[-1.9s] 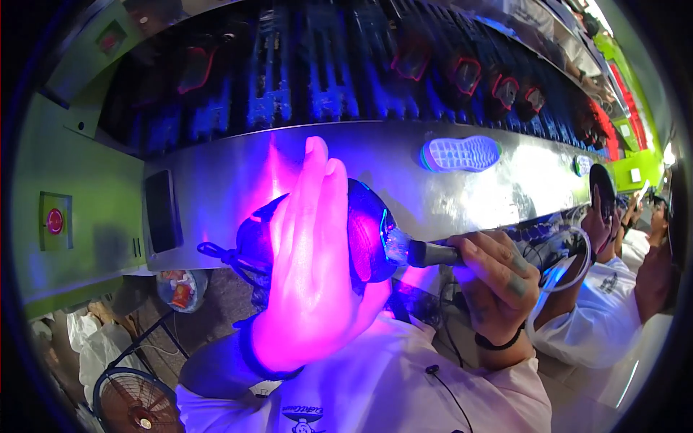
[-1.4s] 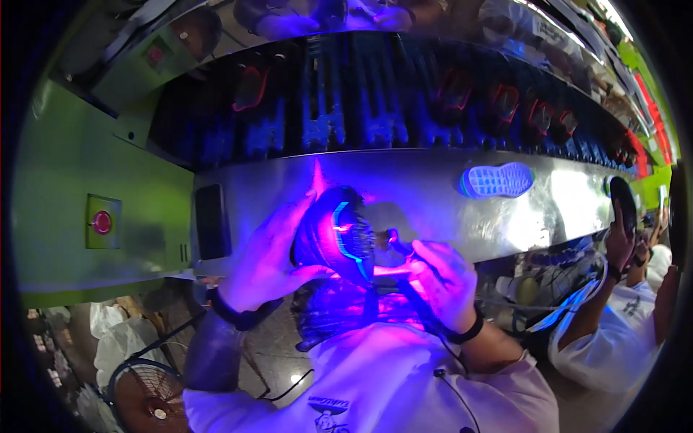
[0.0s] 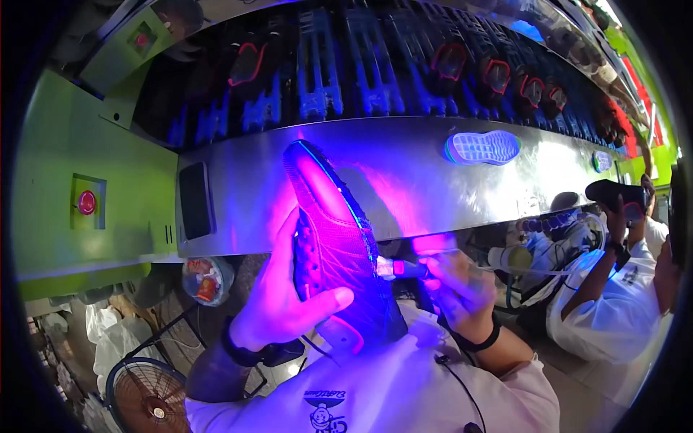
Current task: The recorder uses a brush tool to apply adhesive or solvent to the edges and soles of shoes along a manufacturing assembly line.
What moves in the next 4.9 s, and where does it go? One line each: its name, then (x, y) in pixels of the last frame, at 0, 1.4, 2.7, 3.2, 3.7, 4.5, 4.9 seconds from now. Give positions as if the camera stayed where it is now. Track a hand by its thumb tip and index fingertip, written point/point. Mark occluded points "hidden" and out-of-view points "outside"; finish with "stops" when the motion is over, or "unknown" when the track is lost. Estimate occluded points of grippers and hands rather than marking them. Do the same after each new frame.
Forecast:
black-handled glue brush: (416, 270) (416, 266) (472, 265) (465, 252) (477, 267) (454, 262) (434, 250)
black shoe upper with red trim: (338, 254) (334, 251) (372, 287) (361, 278) (376, 289) (360, 293) (357, 296)
left hand: (347, 299)/(303, 207) (314, 246)/(289, 189) (305, 252)/(346, 252) (291, 246)/(345, 235) (307, 258)/(365, 257) (355, 288)/(393, 303) (354, 288)/(389, 306)
right hand: (426, 276)/(423, 253) (438, 282)/(432, 259) (515, 243)/(510, 232) (515, 245)/(512, 228) (520, 250)/(517, 239) (486, 252)/(481, 238) (452, 259)/(448, 239)

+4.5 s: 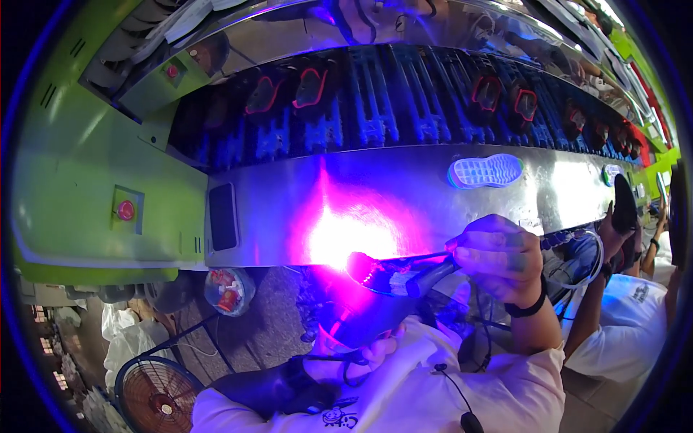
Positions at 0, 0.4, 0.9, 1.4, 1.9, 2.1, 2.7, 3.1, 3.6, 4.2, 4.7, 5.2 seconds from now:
black-handled glue brush: (433, 275) (423, 266) (457, 196) (462, 194) (459, 198) (461, 197) (458, 194) (448, 196) (374, 216) (377, 231) (375, 233) (374, 265)
black shoe upper with red trim: (363, 303) (360, 305) (388, 165) (452, 81) (441, 100) stops
black shoe upper with red trim: (310, 87) (310, 87) (310, 87) (310, 87) (363, 91) (369, 95) (386, 98) stops
black shoe upper with red trim: (262, 95) (262, 95) (262, 95) (262, 95) (262, 95) (262, 95) (298, 185) (295, 200) (308, 229) (319, 279) (329, 278) (326, 277)
left hand: (360, 299)/(394, 314) (360, 300)/(390, 317) (331, 148)/(336, 147) (428, 107)/(408, 73) (359, 104)/(344, 76) (354, 97)/(338, 80) (273, 197)/(259, 181) (358, 209)/(351, 152) (312, 267)/(242, 194) (349, 357)/(351, 349) (355, 369)/(374, 374) (361, 364)/(373, 373)
right hand: (465, 268)/(455, 255) (440, 274)/(434, 256) (459, 207)/(456, 193) (468, 208)/(467, 194) (466, 211)/(461, 201) (469, 209)/(463, 201) (465, 204)/(462, 194) (452, 207)/(453, 196) (377, 235)/(382, 212) (388, 248)/(384, 229) (388, 245)/(382, 228) (385, 281)/(381, 262)

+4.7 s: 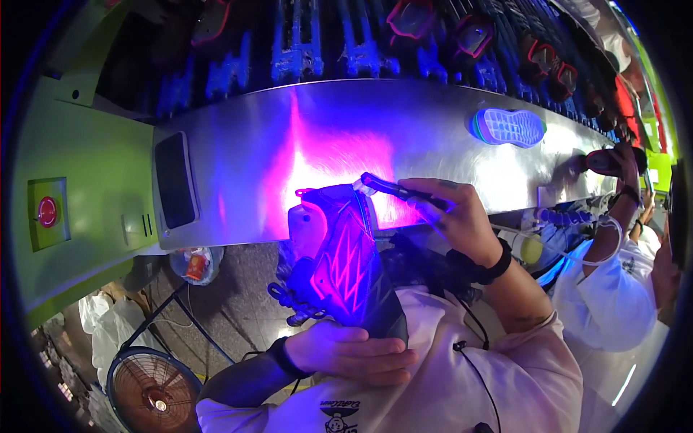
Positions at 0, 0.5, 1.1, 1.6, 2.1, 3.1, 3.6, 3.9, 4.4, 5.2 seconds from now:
black-handled glue brush: (395, 191) (397, 235) (404, 252) (437, 283) (471, 294) (448, 206) (458, 207) (459, 234) (447, 240) (446, 228)
black shoe upper with red trim: (344, 260) (339, 258) (348, 263) (364, 274) (443, 309) (402, 178) (408, 299) (409, 306) (421, 306) (471, 327)
left hand: (379, 363)/(409, 371) (384, 354)/(412, 373) (392, 368)/(411, 365) (390, 328)/(407, 327) (439, 306)/(426, 296) (367, 243)/(334, 109) (376, 341)/(343, 231) (374, 341)/(335, 221) (374, 334)/(320, 197) (386, 330)/(347, 201)
right hand: (413, 208)/(404, 185) (413, 256)/(406, 231) (424, 267)/(416, 242) (457, 303)/(454, 275) (484, 315)/(486, 287) (461, 230)/(470, 202) (485, 251)/(495, 204) (483, 264)/(491, 229) (468, 267)/(474, 239) (463, 263)/(468, 231)

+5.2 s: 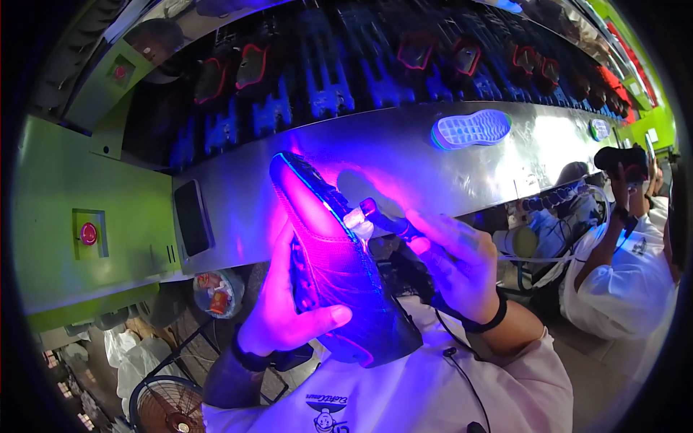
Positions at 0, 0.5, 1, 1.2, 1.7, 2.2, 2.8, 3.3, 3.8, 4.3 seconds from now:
black-handled glue brush: (390, 224) (397, 260) (412, 259) (420, 250) (426, 246) (437, 265) (424, 266) (409, 266) (390, 208) (452, 159)
black shoe upper with red trim: (338, 265) (320, 251) (312, 248) (317, 247) (325, 266) (345, 295) (344, 302) (335, 301) (345, 244) (412, 40)
left hand: (341, 311)/(308, 213) (311, 272)/(277, 196) (279, 233)/(277, 195) (273, 226)/(287, 203) (260, 230)/(306, 215) (295, 264)/(343, 247) (353, 303)/(399, 307) (351, 320)/(394, 311) (317, 230)/(323, 204) (407, 59)/(382, 24)
right hand: (414, 254)/(410, 223) (420, 275)/(413, 247) (443, 274)/(433, 248) (455, 263)/(445, 237) (466, 239)/(453, 221) (487, 237)/(472, 232) (468, 241)/(460, 234) (443, 251)/(433, 242) (419, 218)/(407, 201) (456, 168)/(453, 154)

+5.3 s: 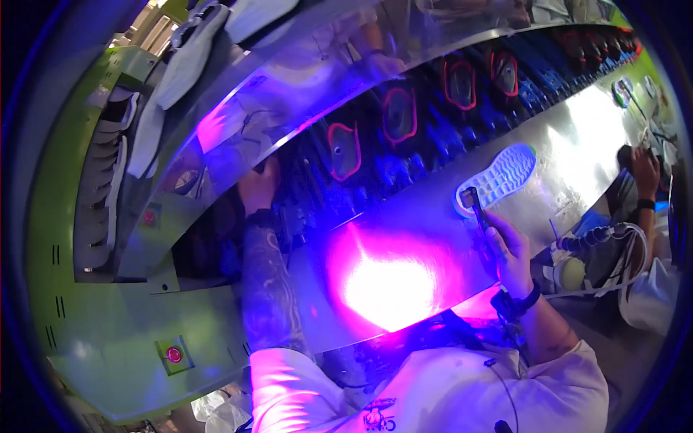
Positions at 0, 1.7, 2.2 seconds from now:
black-handled glue brush: (480, 220) (392, 310) (397, 286)
black shoe upper with red trim: (263, 168) (341, 373) (374, 352)
left hand: (276, 159)/(264, 161) (388, 388)/(309, 401) (414, 410)/(408, 411)
right hand: (489, 232)/(482, 217) (405, 317)/(395, 300) (414, 294)/(406, 279)

